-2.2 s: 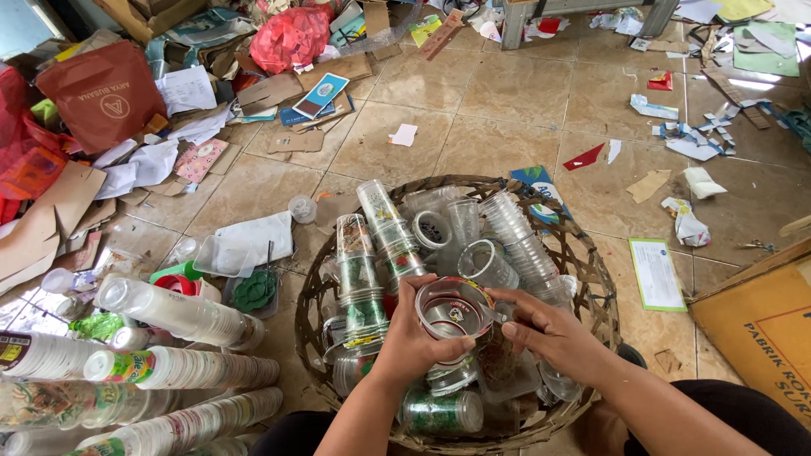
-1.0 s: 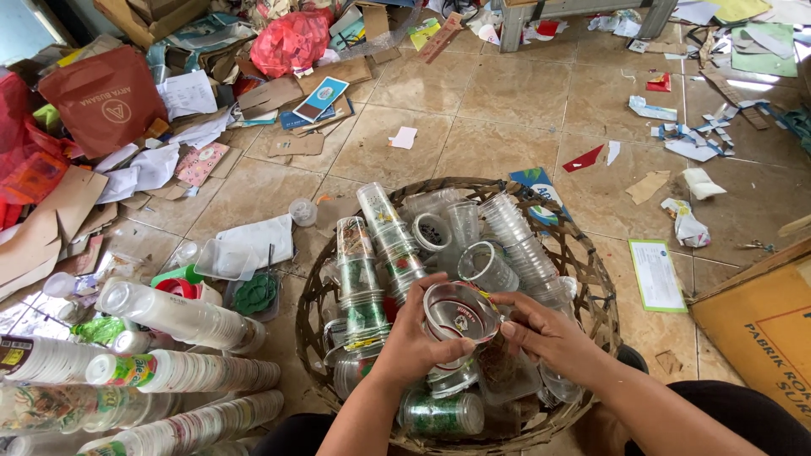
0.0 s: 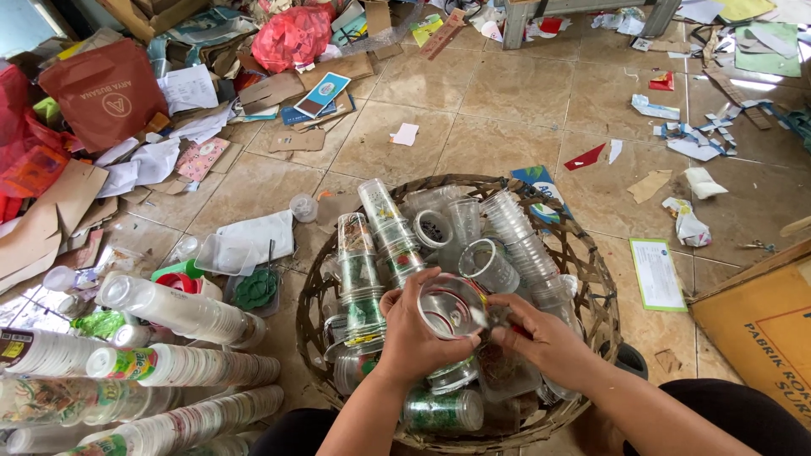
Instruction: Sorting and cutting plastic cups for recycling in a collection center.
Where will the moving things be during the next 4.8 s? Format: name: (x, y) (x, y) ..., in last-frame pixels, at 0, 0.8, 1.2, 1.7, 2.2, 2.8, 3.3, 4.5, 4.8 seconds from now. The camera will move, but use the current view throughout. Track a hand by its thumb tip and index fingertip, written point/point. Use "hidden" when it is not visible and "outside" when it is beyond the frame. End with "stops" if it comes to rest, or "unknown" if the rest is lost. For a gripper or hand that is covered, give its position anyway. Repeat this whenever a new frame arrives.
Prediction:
clear plastic cup with red stripes: (451, 310) (454, 316) (452, 316) (448, 334) (450, 351) (451, 349) stops
red-handled cutter knife: (517, 328) (516, 326) (515, 330) (523, 329) (519, 346) (518, 347) (514, 350) (511, 343) (509, 341)
left hand: (472, 344)/(441, 276) (473, 350)/(447, 278) (470, 349)/(447, 278) (453, 331)/(440, 286) (448, 327)/(464, 308) (448, 323)/(469, 306) (449, 313)/(465, 300) (448, 308)/(467, 302) (451, 311)/(460, 297)
right hand: (496, 331)/(488, 300) (496, 329)/(482, 297) (497, 332)/(483, 298) (508, 328)/(486, 292) (509, 345)/(478, 333) (508, 350)/(480, 342) (508, 352)/(478, 324) (508, 342)/(479, 329) (505, 342)/(480, 333)

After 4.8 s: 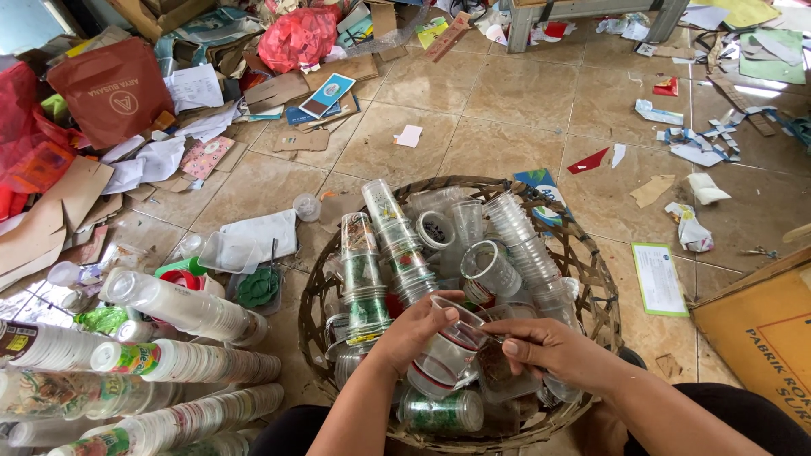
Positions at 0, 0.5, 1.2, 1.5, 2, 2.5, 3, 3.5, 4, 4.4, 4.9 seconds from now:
clear plastic cup with red stripes: (447, 347) (452, 336) (454, 320) (449, 310) (450, 311) (454, 319) (447, 316) (449, 320) stops
red-handled cutter knife: (511, 342) (512, 325) (541, 337) (516, 326) (514, 329) (515, 326) (513, 330) (512, 328) (519, 327) (517, 329) (515, 333)
left hand: (453, 312)/(462, 298) (457, 320)/(450, 285) (472, 341)/(445, 281) (473, 337)/(437, 275) (475, 338)/(437, 277) (473, 350)/(448, 285) (465, 335)/(439, 277) (464, 334)/(443, 280) (453, 326)/(440, 278) (458, 336)/(448, 284) (464, 345)/(448, 283)
right hand: (506, 344)/(482, 334) (502, 331)/(485, 314) (517, 304)/(493, 290) (505, 335)/(488, 303) (499, 335)/(485, 303) (500, 326)/(489, 307) (503, 331)/(484, 295) (500, 328)/(484, 294) (505, 328)/(486, 291) (503, 328)/(483, 297) (503, 334)/(484, 301)

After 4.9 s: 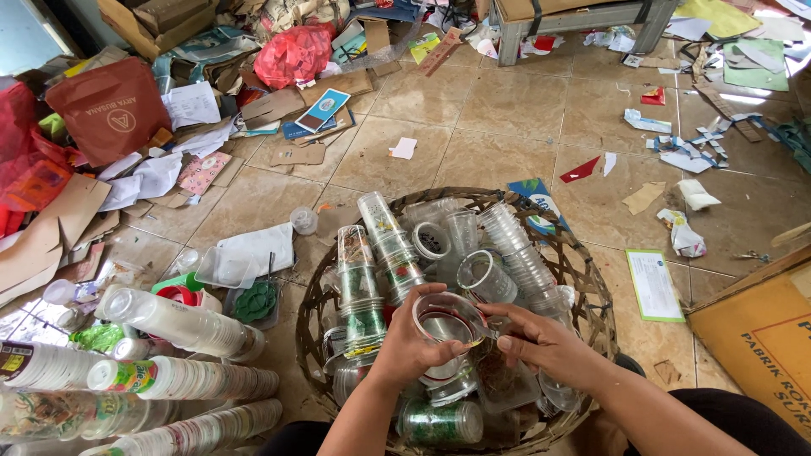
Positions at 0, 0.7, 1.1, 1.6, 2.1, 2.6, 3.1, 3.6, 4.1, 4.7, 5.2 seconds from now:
clear plastic cup with red stripes: (447, 332) (454, 341) (454, 344) (452, 346) (451, 350) (452, 348) (451, 341) (433, 333) (462, 324) (476, 310) (469, 325)
red-handled cutter knife: (512, 338) (514, 336) (517, 341) (509, 354) (511, 351) (533, 360) (514, 336) (540, 335) (532, 361) (542, 354) (534, 357)
left hand: (462, 352)/(445, 290) (462, 359)/(455, 298) (458, 356)/(455, 298) (457, 354)/(451, 300) (452, 354)/(452, 305) (452, 359)/(453, 302) (460, 359)/(447, 298) (411, 305)/(423, 283) (429, 309)/(425, 284) (447, 310)/(439, 304) (446, 318)/(429, 278)
right hand: (500, 339)/(481, 308) (499, 334)/(484, 320) (502, 336)/(485, 324) (507, 356)/(482, 320) (506, 356)/(481, 342) (511, 340)/(486, 319) (504, 340)/(484, 315) (514, 311)/(504, 302) (496, 340)/(480, 315) (492, 339)/(498, 297) (489, 358)/(492, 313)

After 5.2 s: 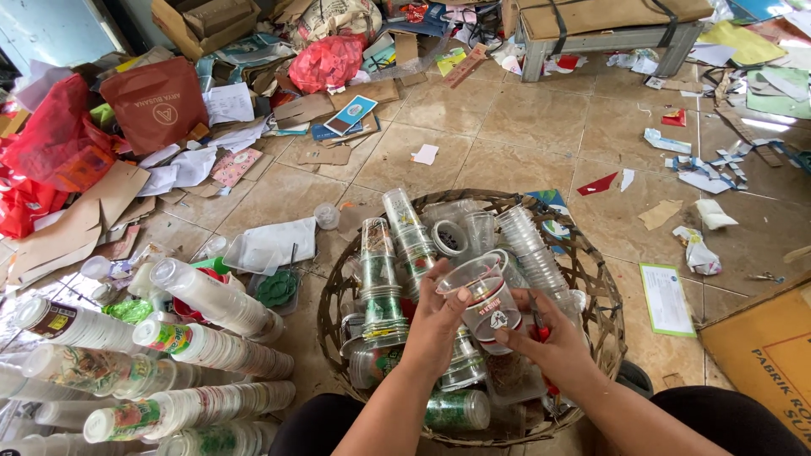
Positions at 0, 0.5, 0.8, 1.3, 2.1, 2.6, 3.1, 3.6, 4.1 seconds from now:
clear plastic cup with red stripes: (484, 305) (460, 289) (458, 291) (461, 295) (464, 296) (467, 298) (474, 305) (472, 306) (462, 308)
red-handled cutter knife: (545, 339) (521, 325) (528, 327) (525, 323) (544, 323) (527, 325) (521, 320) (552, 330) (534, 329)
left hand: (464, 293)/(449, 262) (485, 321)/(435, 256) (485, 327)/(443, 259) (489, 323)/(443, 266) (489, 322)/(444, 266) (494, 325)/(453, 270) (508, 327)/(455, 280) (498, 337)/(453, 277) (481, 334)/(446, 274)
right hand: (502, 337)/(506, 298) (515, 331)/(504, 282) (508, 331)/(497, 286) (511, 331)/(499, 301) (529, 315)/(516, 286) (514, 330)/(500, 292) (514, 326)/(500, 296) (531, 310)/(520, 282) (516, 333)/(502, 292)

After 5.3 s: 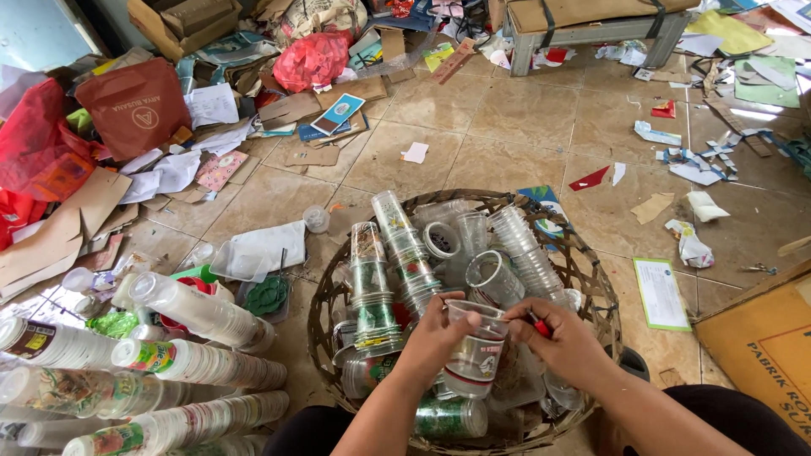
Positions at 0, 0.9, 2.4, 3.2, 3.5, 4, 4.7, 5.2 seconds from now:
clear plastic cup with red stripes: (474, 347) (465, 330) (454, 305) (456, 309) (460, 314) (459, 315) (462, 326) (470, 351)
red-handled cutter knife: (541, 327) (528, 333) (495, 339) (510, 328) (513, 326) (504, 338) (515, 337) (525, 338)
left hand: (470, 315)/(463, 296) (487, 336)/(445, 286) (479, 322)/(435, 278) (482, 324)/(436, 279) (485, 333)/(442, 282) (480, 342)/(441, 280) (479, 358)/(450, 294) (481, 377)/(470, 310)
right hand: (512, 329)/(505, 323) (501, 341)/(486, 310) (495, 337)/(481, 299) (499, 330)/(485, 302) (502, 330)/(490, 307) (505, 339)/(489, 311) (511, 341)/(494, 319) (515, 341)/(494, 323)

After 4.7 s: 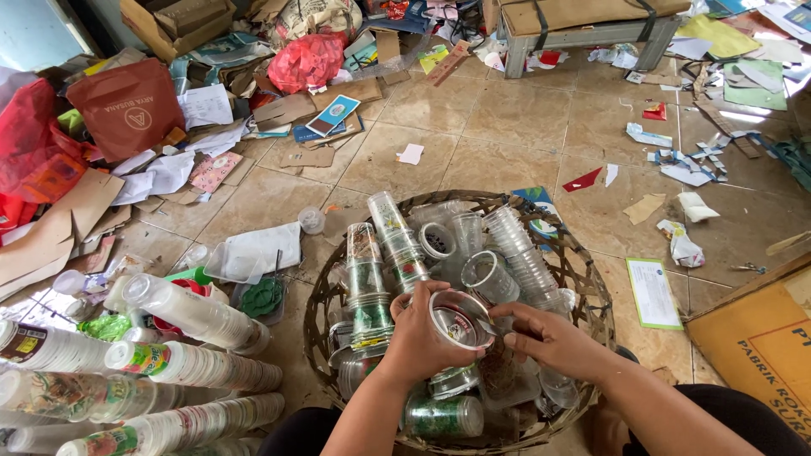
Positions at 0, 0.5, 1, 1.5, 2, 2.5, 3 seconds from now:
clear plastic cup with red stripes: (460, 324) (468, 349) (470, 358) (474, 363) (478, 323) (358, 331) outside
red-handled cutter knife: (512, 336) (522, 337) (526, 343) (549, 349) (550, 353) (539, 333) (539, 326)
left hand: (477, 356)/(448, 292) (479, 375)/(467, 308) (474, 378)/(468, 308) (462, 320)/(455, 311) (485, 354)/(449, 322) (353, 383)/(328, 358) outside
right hand: (508, 339)/(492, 317) (512, 339)/(491, 322) (514, 345)/(495, 332) (504, 335)/(500, 337) (515, 311)/(519, 310) (507, 302)/(511, 305) (509, 286)/(504, 283)

